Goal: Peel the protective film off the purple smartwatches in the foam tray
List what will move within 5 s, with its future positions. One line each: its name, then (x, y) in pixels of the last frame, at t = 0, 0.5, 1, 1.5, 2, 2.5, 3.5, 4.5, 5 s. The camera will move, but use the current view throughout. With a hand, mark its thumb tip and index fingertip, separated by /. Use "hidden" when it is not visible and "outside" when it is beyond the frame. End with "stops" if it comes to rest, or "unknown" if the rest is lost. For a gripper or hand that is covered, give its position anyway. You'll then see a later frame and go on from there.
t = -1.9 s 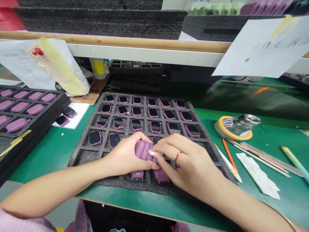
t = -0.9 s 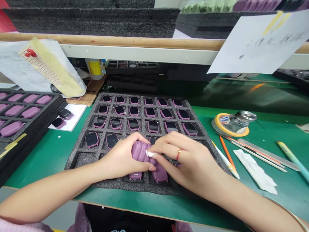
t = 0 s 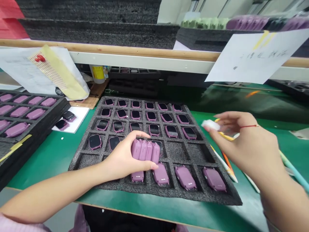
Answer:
small white wipe: (210, 125) (223, 153) stops
purple smartwatch: (156, 153) (155, 151) (150, 151) (159, 152) (161, 155) (154, 159) (158, 154) (163, 152) (161, 153)
purple smartwatch: (149, 151) (147, 150) (143, 151) (151, 150) (153, 153) (146, 156) (151, 153) (155, 150) (154, 152)
purple smartwatch: (143, 150) (140, 149) (135, 147) (143, 149) (146, 151) (139, 154) (144, 154) (148, 148) (146, 148)
purple smartwatch: (136, 149) (133, 148) (128, 145) (135, 148) (137, 151) (131, 152) (136, 157) (139, 147) (138, 147)
left hand: (158, 169)/(148, 140) (158, 168)/(146, 138) (150, 145)/(145, 140) (162, 174)/(157, 151) (139, 130)/(155, 149) (162, 174)/(156, 156) (153, 169)/(158, 135) (157, 165)/(154, 138) (151, 158)/(149, 142)
right hand: (208, 128)/(214, 126) (155, 163)/(150, 128) (133, 155)/(132, 122) (135, 163)/(146, 117) (138, 159)/(150, 118) (135, 170)/(142, 128) (134, 167)/(144, 114) (137, 162)/(152, 111) (140, 157)/(150, 114)

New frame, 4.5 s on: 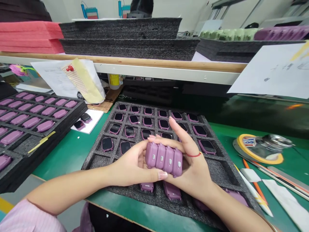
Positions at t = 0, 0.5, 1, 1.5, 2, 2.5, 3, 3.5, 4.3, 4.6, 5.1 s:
purple smartwatch: (178, 163) (175, 164) (176, 164) (176, 165) (178, 163) (175, 166) (170, 170) (166, 164) (173, 163) (157, 155) (156, 153)
purple smartwatch: (169, 160) (167, 161) (167, 162) (168, 161) (169, 160) (166, 163) (162, 165) (157, 163) (164, 161) (146, 153) (145, 153)
purple smartwatch: (161, 157) (159, 157) (160, 157) (159, 158) (161, 158) (158, 157) (153, 161) (149, 162) (156, 159) (140, 153) (138, 152)
purple smartwatch: (152, 155) (151, 154) (151, 155) (151, 155) (151, 156) (149, 155) (145, 159) (141, 162) (148, 157) (135, 151) (132, 150)
clear protective film: hidden hidden hidden hidden hidden hidden hidden hidden hidden (159, 154) (158, 148)
left hand: (170, 176)/(167, 147) (164, 168)/(162, 150) (164, 170)/(163, 150) (169, 176)/(166, 151) (170, 182)/(167, 151) (167, 163)/(163, 150) (170, 176)/(165, 150) (167, 181)/(160, 149) (174, 195)/(162, 135) (160, 147)/(165, 149) (151, 141)/(163, 146)
right hand: (149, 169)/(169, 120) (151, 164)/(166, 123) (151, 165)/(167, 124) (150, 169)/(167, 127) (150, 172)/(169, 122) (150, 167)/(164, 126) (147, 170)/(162, 129) (180, 154)/(174, 118) (144, 169)/(161, 120) (147, 165)/(151, 131) (164, 150)/(165, 155)

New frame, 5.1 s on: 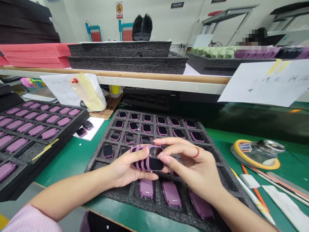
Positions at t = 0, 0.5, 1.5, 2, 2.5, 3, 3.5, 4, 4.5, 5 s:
purple smartwatch: (155, 159) (153, 163) (154, 166) (156, 165) (154, 164) (191, 168) (189, 169) (186, 171) stops
purple smartwatch: (144, 159) (141, 161) (142, 164) (144, 163) (140, 164) (140, 150) (146, 158) (147, 160) stops
purple smartwatch: (138, 158) (135, 160) (136, 163) (138, 158) (135, 160) (135, 152) (138, 158) (137, 161) stops
purple smartwatch: (133, 155) (130, 158) (131, 159) (134, 155) (132, 156) (131, 153) (133, 160) (132, 161) stops
clear protective film: (156, 153) (156, 157) (155, 166) hidden hidden hidden hidden hidden hidden hidden
clear protective film: hidden hidden hidden hidden hidden hidden (147, 157) (175, 136) (167, 137) (149, 161)
left hand: (150, 147)/(161, 151) (144, 148)/(165, 161) (145, 151)/(158, 155) (151, 151)/(159, 156) (146, 150)/(165, 161) (143, 138)/(148, 142) (144, 138)/(150, 158) (146, 140)/(158, 155) (147, 144)/(159, 157) (145, 141)/(157, 157)
right hand: (162, 155)/(162, 160) (149, 177)/(153, 145) (187, 202)/(156, 186) (150, 174)/(149, 151) (152, 176)/(149, 149) (191, 169)/(187, 156) (147, 171)/(154, 166) (182, 133)/(181, 139) (173, 141)/(173, 141) (169, 180)/(152, 173)

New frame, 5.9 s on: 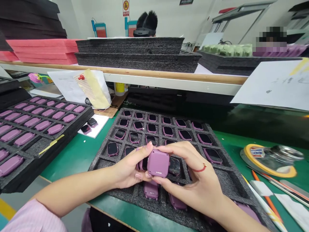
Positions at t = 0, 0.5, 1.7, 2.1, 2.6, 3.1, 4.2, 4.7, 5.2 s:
purple smartwatch: (158, 164) (201, 161) hidden hidden hidden (224, 182) stops
purple smartwatch: (144, 162) (147, 161) (155, 159) (156, 160) (156, 159) (156, 160) (128, 176) (126, 184) (126, 184)
purple smartwatch: (139, 164) (141, 161) (143, 162) (143, 161) (142, 162) (144, 164) (130, 131) (151, 154) (155, 157)
clear protective film: hidden hidden (157, 156) (176, 124) (165, 152) (158, 157) hidden hidden hidden
clear protective film: hidden hidden hidden hidden hidden hidden hidden (151, 154) (172, 144)
left hand: (158, 142)/(163, 163) (162, 150)/(160, 157) (153, 137)/(163, 156) (153, 137)/(172, 153) (153, 138)/(168, 153) (157, 141)/(168, 160) (128, 119)/(137, 127) (151, 133)/(161, 153) (155, 134)/(169, 154)
right hand: (154, 171)/(159, 150) (193, 168)/(192, 147) (168, 152)/(168, 156) (185, 135)/(188, 130) (174, 161)/(170, 159) (155, 176)/(154, 161) (126, 187)/(128, 168) (153, 161)/(159, 158) (180, 140)/(181, 145)

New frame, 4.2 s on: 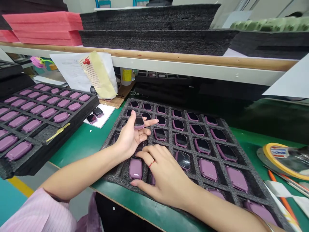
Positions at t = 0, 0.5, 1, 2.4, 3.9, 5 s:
purple smartwatch: (136, 168) (137, 177) stops
purple smartwatch: (139, 122) (162, 147) (165, 151) (164, 149) (122, 142) (109, 159)
purple smartwatch: (121, 139) (121, 139) (121, 139) (121, 139) hidden (139, 143)
purple smartwatch: (183, 160) (183, 160) (183, 160) (183, 160) (183, 160) (163, 152)
clear protective film: hidden (163, 147) (191, 138) (169, 148) hidden hidden
left hand: (137, 109)/(147, 118) (165, 124)/(174, 147) (170, 126)/(185, 148) (171, 128)/(180, 150) (132, 137)/(128, 141) (146, 145)/(139, 142)
right hand: (134, 179)/(136, 160) (165, 154)/(173, 152) (201, 134)/(203, 140) (174, 165)/(169, 158) (196, 149)/(188, 141) (165, 159)/(151, 144)

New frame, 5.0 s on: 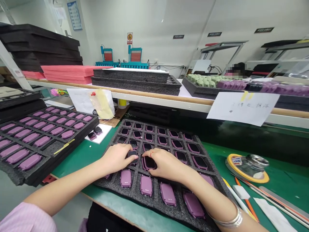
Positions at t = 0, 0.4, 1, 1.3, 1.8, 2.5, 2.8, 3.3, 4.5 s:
purple smartwatch: (131, 153) (133, 155) (143, 134) (142, 147) (147, 152) (149, 154) (149, 153) (147, 154) (147, 161)
purple smartwatch: (130, 160) (133, 160) (144, 138) (147, 149) (152, 152) (154, 154) (154, 153) (152, 154) (153, 158)
purple smartwatch: (147, 166) (147, 164) (146, 162) (153, 152) (157, 154) (160, 157) (160, 156) (157, 157) (158, 160)
purple smartwatch: (151, 162) (151, 162) (150, 162) (158, 154) (162, 156) (166, 159) (166, 159) (163, 160) (164, 162)
left hand: (136, 155)/(132, 154) (138, 166)/(138, 157) (147, 130)/(147, 134) (148, 135)/(150, 141) (152, 139)/(161, 149) (166, 174)/(162, 156) (166, 173)/(164, 156) (165, 172)/(162, 150) (163, 172)/(169, 157)
right hand: (152, 167)/(142, 156) (151, 168)/(142, 156) (153, 169)/(144, 159) (156, 157)/(149, 143) (147, 161)/(150, 136) (147, 165)/(152, 137) (147, 166)/(155, 134) (147, 165)/(153, 135) (146, 168)/(148, 140)

